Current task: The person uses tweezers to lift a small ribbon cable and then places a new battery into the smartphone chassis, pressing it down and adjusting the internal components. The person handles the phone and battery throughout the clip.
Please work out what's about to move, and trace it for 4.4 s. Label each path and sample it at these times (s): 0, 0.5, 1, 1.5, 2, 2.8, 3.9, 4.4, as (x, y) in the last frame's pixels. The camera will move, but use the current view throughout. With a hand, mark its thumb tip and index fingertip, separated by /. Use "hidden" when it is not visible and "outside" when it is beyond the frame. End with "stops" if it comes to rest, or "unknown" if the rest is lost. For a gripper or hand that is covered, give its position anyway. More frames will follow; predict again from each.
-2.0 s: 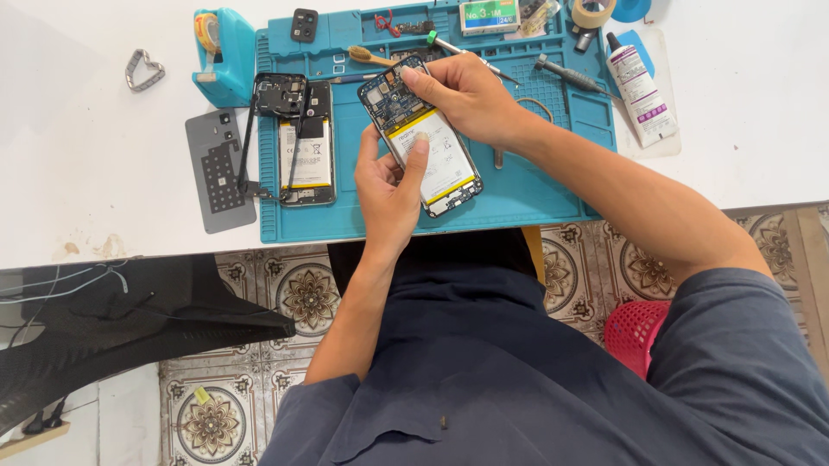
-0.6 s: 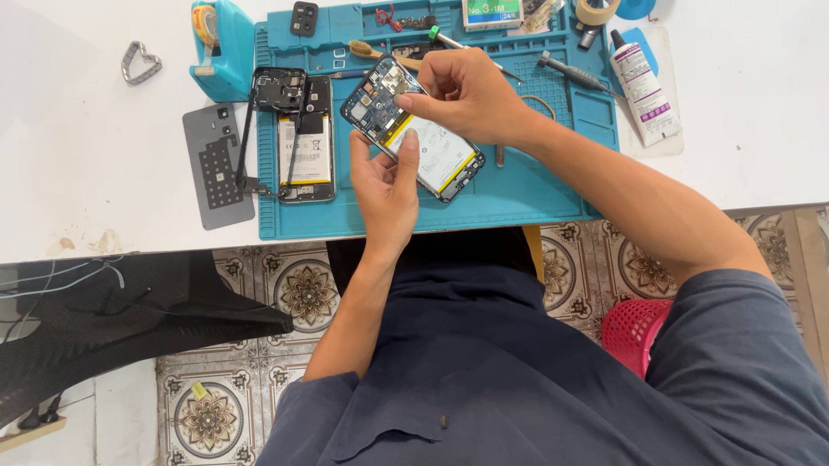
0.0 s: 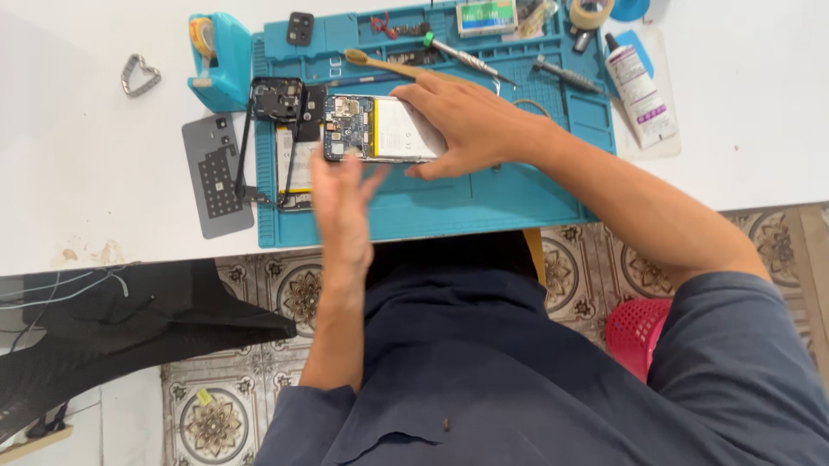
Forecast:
open smartphone with battery and blue circuit board: (391, 129) (403, 148) stops
black plastic phone mid-frame: (268, 137) (268, 137) (268, 137) (268, 137) (260, 110) (350, 91) (370, 111) (402, 140)
left hand: (343, 151)/(327, 120) (389, 194)/(367, 170) (394, 193)/(374, 172) (351, 160)/(318, 135) (259, 136)/(255, 144) (368, 133)/(361, 133) (328, 128)/(323, 110) (404, 195)/(338, 106)
right hand: (415, 173)/(396, 86) (421, 187)/(408, 105) (422, 186)/(409, 109) (419, 190)/(415, 117) (399, 147)/(391, 85) (406, 169)/(385, 64) (427, 163)/(405, 78) (450, 183)/(432, 103)

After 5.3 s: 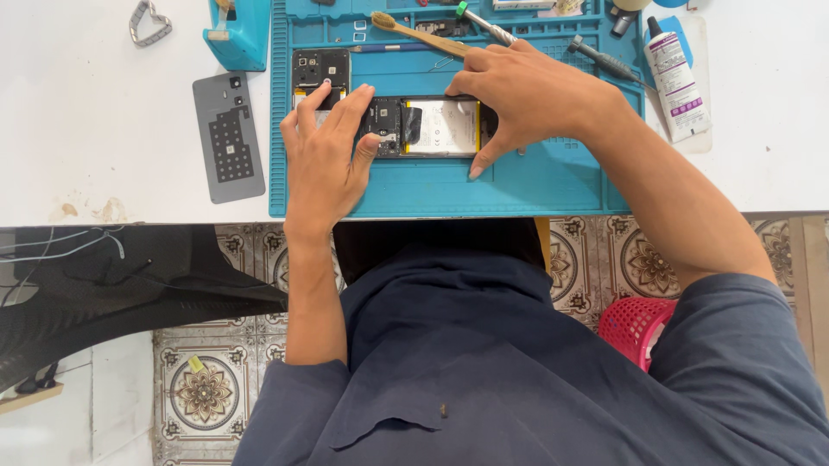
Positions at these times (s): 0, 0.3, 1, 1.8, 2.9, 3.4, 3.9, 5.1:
open smartphone with battery and blue circuit board: (429, 127) (430, 127) (427, 131) (424, 128) (424, 128) (425, 127) (428, 130) (457, 135)
left hand: (390, 134)/(370, 89) (406, 151)/(367, 91) (408, 170)/(373, 98) (406, 165)/(371, 98) (403, 158)/(383, 98) (402, 158)/(380, 89) (409, 165)/(407, 87) (425, 157)/(433, 101)
right hand: (476, 178)/(453, 88) (475, 171)/(458, 88) (472, 171)/(459, 91) (474, 166)/(459, 88) (471, 165)/(457, 94) (469, 165)/(456, 93) (466, 166)/(457, 95) (481, 165)/(473, 89)

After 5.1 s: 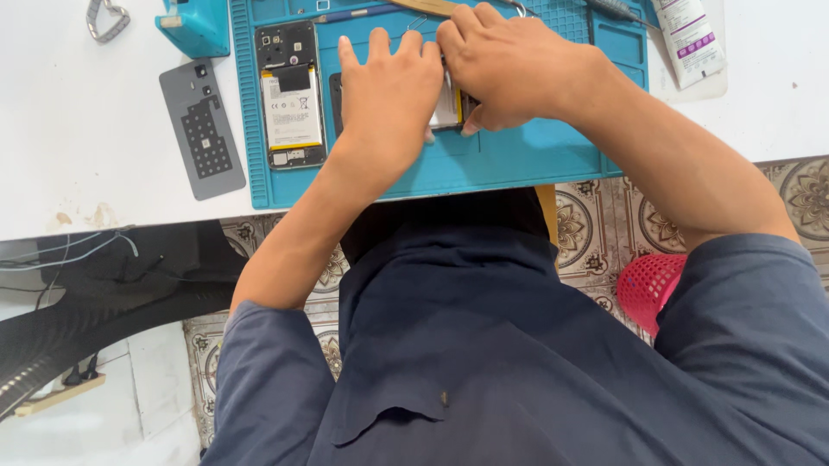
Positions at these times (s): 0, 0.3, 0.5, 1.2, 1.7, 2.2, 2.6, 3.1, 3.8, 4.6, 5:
open smartphone with battery and blue circuit board: (444, 104) (416, 99) (410, 99) (407, 97) (409, 95) (375, 64) (384, 79) (389, 28) (359, 18) (370, 36) (391, 15)
black plastic phone mid-frame: (412, 100) (412, 99) (408, 99) (405, 97) (408, 95) (375, 64) (384, 79) (389, 28) (359, 18) (370, 36) (391, 15)
left hand: (416, 129)/(418, 67) (427, 136)/(394, 65) (426, 136)/(374, 92) (399, 128)/(354, 59) (383, 136)/(333, 71) (268, 66)/(309, 80) (284, 88)/(322, 95) (320, 90)/(368, 113) (292, 92)/(348, 108) (320, 89)/(360, 104) (386, 106)/(403, 100)
right hand: (475, 133)/(460, 49) (472, 130)/(458, 48) (472, 132)/(467, 61) (475, 129)/(473, 60) (472, 130)/(463, 53) (420, 7)/(422, 13) outside/(433, 23) outside outside/(441, 29) outside/(436, 37) (409, 30)/(413, 60)

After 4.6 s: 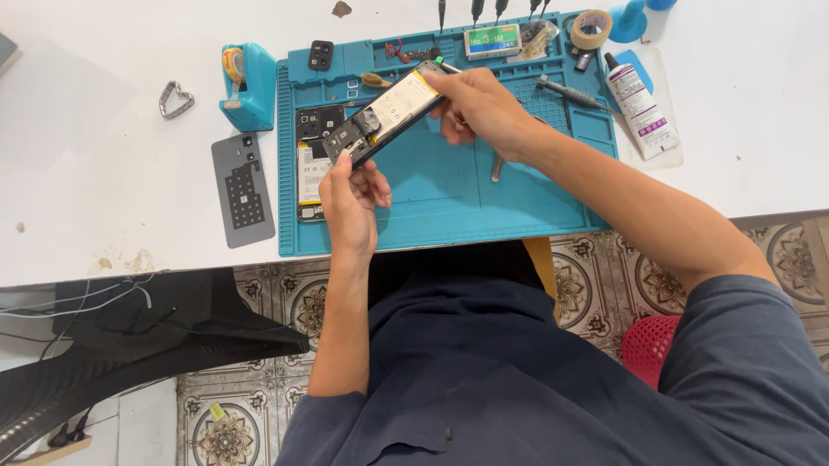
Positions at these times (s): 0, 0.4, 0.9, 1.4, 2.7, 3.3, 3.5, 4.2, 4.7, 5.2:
open smartphone with battery and blue circuit board: (386, 114) (404, 98) (403, 118) (407, 116) (401, 118) (407, 110) (407, 111) (405, 142) (386, 124) (396, 151)
black plastic phone mid-frame: (386, 114) (404, 98) (403, 118) (407, 116) (401, 118) (407, 110) (407, 111) (405, 142) (386, 124) (396, 151)
left hand: (341, 155)/(374, 168) (398, 169)/(412, 165) (405, 183)/(412, 163) (423, 190)/(420, 161) (410, 190)/(409, 172) (410, 180)/(418, 178) (408, 175)/(419, 180) (327, 153)/(359, 144) (314, 157)/(349, 142) (315, 161)/(363, 160)
right hand: (433, 75)/(441, 116) (419, 110)/(421, 133) (419, 123)/(419, 148) (415, 170)/(405, 165) (409, 176)/(407, 182) (453, 50)/(438, 98) (463, 44)/(441, 94) (438, 79)/(424, 118) (433, 72)/(407, 112) (431, 70)/(423, 102)

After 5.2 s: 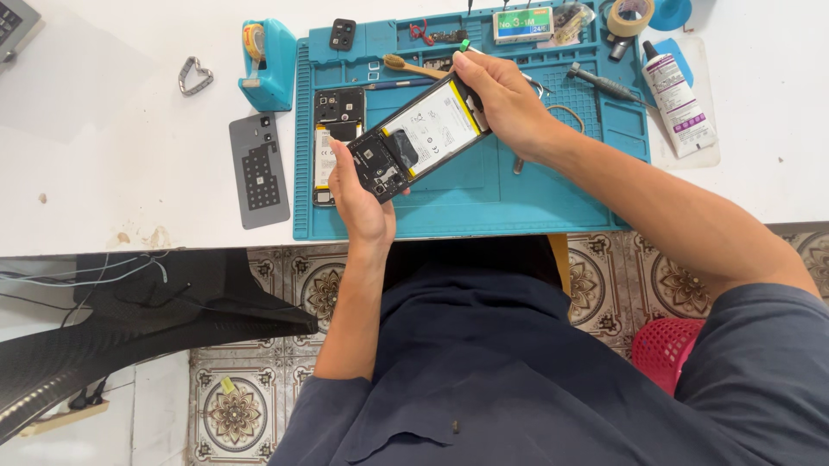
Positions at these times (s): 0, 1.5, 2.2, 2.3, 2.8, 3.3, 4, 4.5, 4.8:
open smartphone with battery and blue circuit board: (414, 138) (412, 128) (428, 157) (423, 156) (399, 124) (404, 121) (413, 108) (432, 137) (429, 149)
black plastic phone mid-frame: (414, 138) (412, 128) (428, 157) (423, 156) (399, 124) (404, 121) (413, 108) (432, 137) (429, 149)
left hand: (332, 145)/(380, 146) (345, 144)/(370, 128) (404, 172)/(408, 156) (396, 167)/(405, 154) (332, 139)/(359, 121) (343, 141)/(358, 110) (376, 152)/(382, 132) (387, 151)/(416, 156) (390, 152)/(417, 167)
right hand: (455, 54)/(445, 89) (453, 67)/(449, 92) (436, 160)/(485, 137) (433, 154)/(485, 140) (448, 73)/(433, 105) (459, 69)/(463, 130) (435, 114)/(424, 115) (445, 101)/(422, 104) (439, 110)/(415, 117)

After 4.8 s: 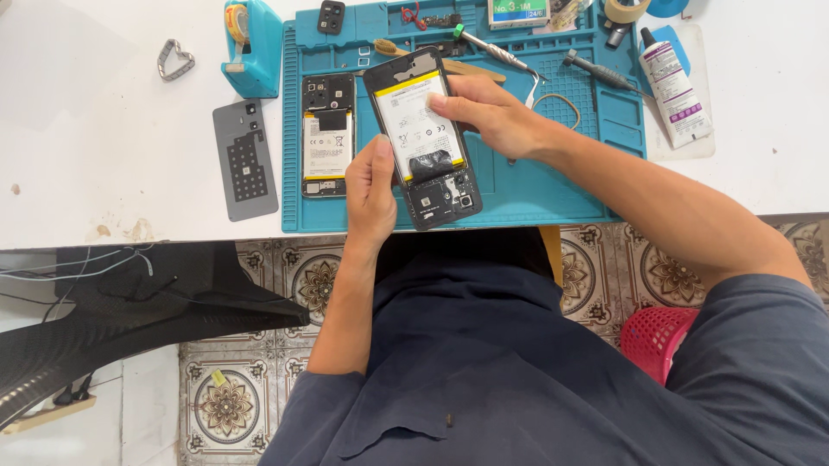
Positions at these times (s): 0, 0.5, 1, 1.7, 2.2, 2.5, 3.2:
open smartphone with battery and blue circuit board: (422, 138) (442, 150) (439, 159) (453, 162) (430, 124) (432, 142) (434, 148)
black plastic phone mid-frame: (422, 138) (442, 150) (439, 159) (453, 162) (430, 124) (432, 142) (434, 148)
left hand: (382, 142)/(410, 157) (371, 134)/(408, 141) (366, 138)/(404, 146) (358, 136)/(398, 167) (353, 138)/(354, 127) (310, 167)/(292, 155) (364, 151)/(315, 130)
right hand: (433, 99)/(407, 106) (436, 110)/(419, 124) (433, 116)/(415, 133) (433, 120)/(425, 141) (434, 171)/(425, 78) (433, 180)/(416, 95) (453, 73)/(465, 55)

